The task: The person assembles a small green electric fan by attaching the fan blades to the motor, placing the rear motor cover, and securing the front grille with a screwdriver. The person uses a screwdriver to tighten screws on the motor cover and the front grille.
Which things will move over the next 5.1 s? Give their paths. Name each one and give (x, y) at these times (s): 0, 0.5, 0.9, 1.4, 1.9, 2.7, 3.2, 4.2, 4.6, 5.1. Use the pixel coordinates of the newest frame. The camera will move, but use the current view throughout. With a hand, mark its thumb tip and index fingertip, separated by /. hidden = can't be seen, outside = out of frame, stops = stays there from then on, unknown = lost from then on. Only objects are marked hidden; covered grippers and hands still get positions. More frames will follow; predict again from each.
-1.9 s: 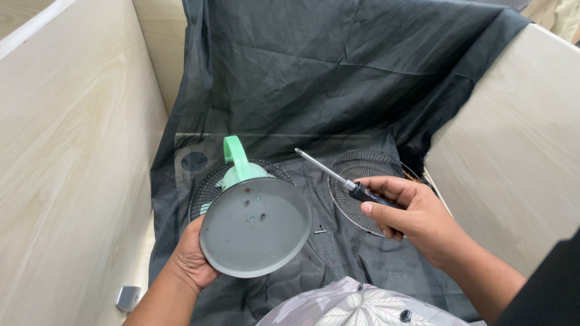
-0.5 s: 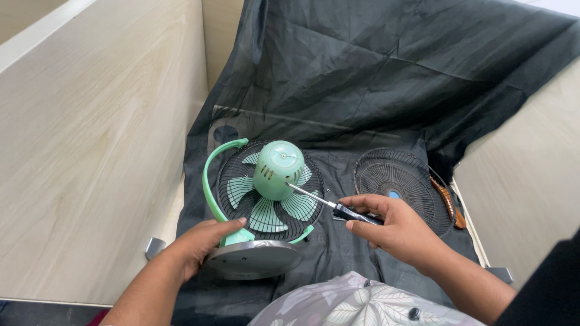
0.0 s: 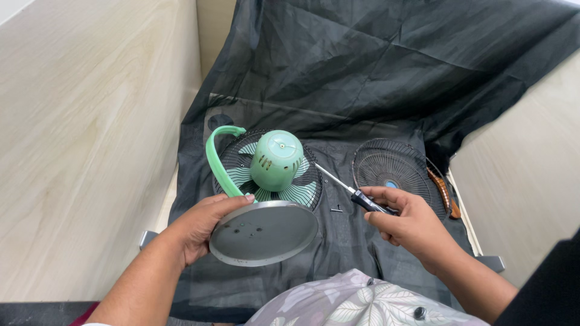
green fan stand with round metal base: (252, 217) (248, 222) (256, 232) (296, 225) (314, 229) (316, 230) (316, 232) (313, 230) (312, 232) (308, 227)
black-handled screwdriver: (360, 197) (345, 204) (329, 215) (350, 198) (356, 194) (341, 190) (338, 186) (324, 186) (332, 185) (357, 187)
green fan motor with blades and rear grille: (274, 170) (274, 170) (273, 174) (285, 167) stops
left hand: (251, 193)/(255, 209) (228, 209)/(242, 217) (245, 219)/(259, 224) (284, 210)/(294, 215) (300, 220)/(310, 224) (302, 225)/(308, 223) (301, 226)/(308, 224) (300, 225)/(305, 225) (300, 226)/(306, 226) (307, 234)/(293, 226)
right hand: (366, 215)/(357, 195) (354, 221)/(348, 199) (346, 227)/(338, 207) (374, 209)/(368, 190) (372, 190)/(385, 165) (358, 179)/(347, 139) (352, 175)/(347, 150) (331, 179)/(325, 151) (335, 170)/(342, 149) (377, 174)/(380, 152)

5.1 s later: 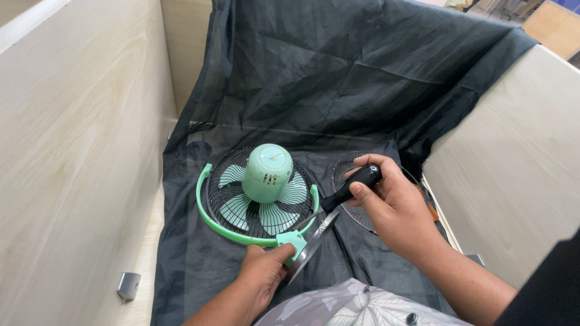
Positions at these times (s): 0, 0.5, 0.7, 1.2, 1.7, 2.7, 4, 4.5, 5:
black-handled screwdriver: (335, 199) (342, 212) (338, 213) (333, 212) (325, 211) (330, 207) (327, 217) stops
left hand: (292, 250)/(278, 244) (296, 253)/(286, 257) (297, 253)/(288, 255) (297, 254)/(290, 256) (295, 252)/(292, 254) (293, 257)/(286, 245) (290, 259)/(283, 253) (287, 252)/(283, 253) (287, 241)/(288, 248)
right hand: (352, 185)/(354, 164) (357, 199)/(355, 171) (352, 201)/(349, 172) (345, 203)/(336, 166) (335, 202)/(319, 168) (337, 197)/(339, 165) (334, 215)/(325, 179) (330, 208)/(321, 172) (339, 204)/(335, 171)

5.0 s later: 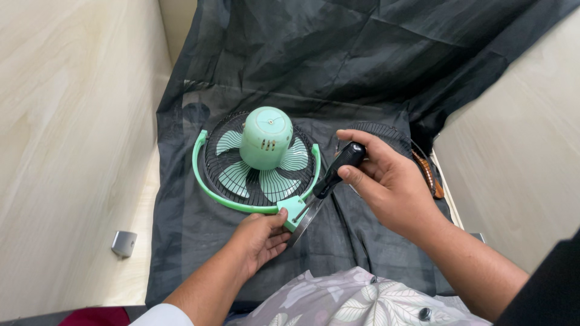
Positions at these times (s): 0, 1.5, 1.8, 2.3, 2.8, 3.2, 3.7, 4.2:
black-handled screwdriver: (328, 182) (320, 183) (321, 183) (321, 186) (320, 188) (314, 190) (322, 185) (320, 181)
right hand: (341, 172)/(339, 136) (334, 180)/(324, 147) (331, 181)/(325, 145) (332, 176)/(328, 148) (341, 183)/(326, 165) (321, 196)/(313, 163) (336, 182)/(324, 163) (326, 176)/(321, 150)

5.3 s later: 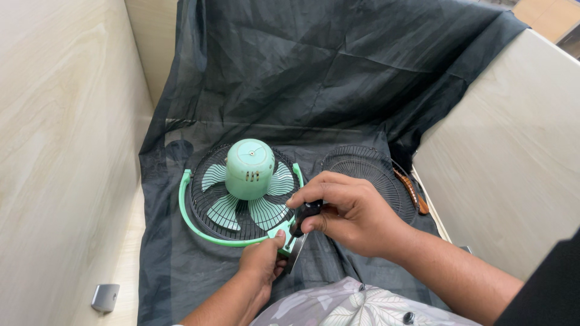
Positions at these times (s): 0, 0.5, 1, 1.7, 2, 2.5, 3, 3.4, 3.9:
green fan stand with round metal base: (284, 235) (284, 240) (293, 194) (298, 162) (303, 182) (296, 236) (296, 210) (295, 170) (319, 165)
black-handled screwdriver: (301, 220) (293, 225) (392, 177) (404, 192) (401, 196) (405, 202) (414, 203) (413, 233) (402, 244)
green fan motor with blades and rear grille: (247, 183) (247, 183) (247, 183) (247, 183) (247, 183) (247, 183) (247, 183) (247, 183) (257, 207)
left hand: (283, 232)/(285, 244) (281, 225)/(287, 236) (285, 186)/(291, 207) (292, 171)/(280, 144) (302, 164)/(294, 155) (294, 273)/(287, 216) (285, 225)/(295, 194) (293, 183)/(283, 158) (308, 185)/(302, 168)
right hand: (301, 228)/(291, 206) (300, 237)/(281, 214) (442, 144)/(443, 129) (446, 152)/(447, 137) (438, 158)/(441, 141) (438, 163)/(440, 149) (449, 163)/(454, 151) (395, 179)/(403, 172) (369, 182)/(372, 173)

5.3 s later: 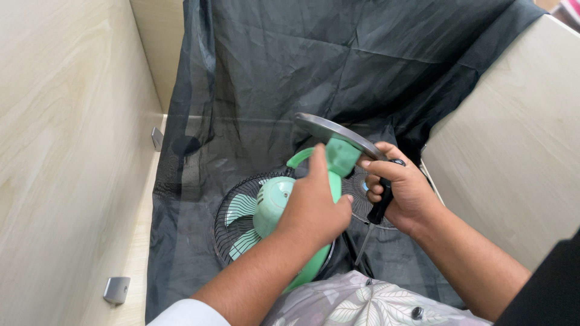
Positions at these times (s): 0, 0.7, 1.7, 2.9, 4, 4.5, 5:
green fan stand with round metal base: (341, 157) (219, 155) (240, 152) (234, 154) (357, 188) (365, 204) (362, 207)
black-handled screwdriver: (378, 211) (354, 207) (332, 154) (328, 139) (441, 154) (419, 176) (413, 177)
left hand: (351, 196)/(318, 144) (230, 164)/(225, 178) (248, 168)/(231, 152) (210, 157)/(250, 170) (365, 188)/(367, 190) (373, 213)/(365, 204) (371, 216)/(366, 212)
right hand: (368, 164)/(372, 150) (330, 189)/(312, 156) (355, 130)/(360, 108) (364, 137)/(376, 118) (465, 152)/(482, 119) (431, 177)/(438, 149) (424, 175)/(428, 146)

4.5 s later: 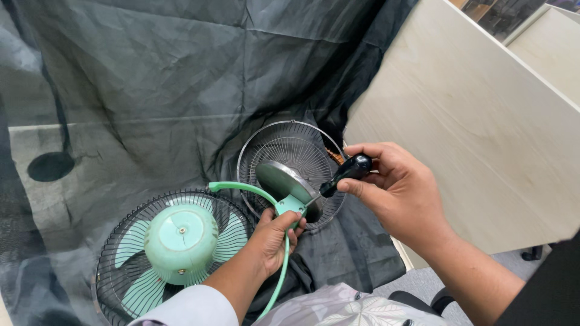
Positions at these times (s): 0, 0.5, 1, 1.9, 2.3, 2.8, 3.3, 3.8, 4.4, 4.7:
green fan stand with round metal base: (290, 206) (287, 211) (288, 212) (288, 211) (288, 216) (287, 242) (291, 235) (288, 230) stops
black-handled screwdriver: (335, 183) (329, 184) (325, 189) (305, 192) (326, 206) (324, 243) (325, 243) (313, 242) (334, 242) (334, 250)
left hand: (299, 216)/(290, 205) (297, 220)/(292, 214) (299, 222)/(290, 216) (300, 220)/(291, 215) (302, 226)/(289, 212) (302, 257)/(291, 242) (295, 228)/(293, 233) (296, 224)/(291, 229) stops
right hand: (346, 183)/(349, 151) (340, 181)/(340, 149) (336, 186)/(337, 155) (313, 198)/(299, 174) (329, 201)/(330, 191) (332, 245)/(329, 240) (333, 251)/(329, 243) (336, 252)/(324, 245) (335, 236)/(327, 234) (336, 259)/(325, 250)

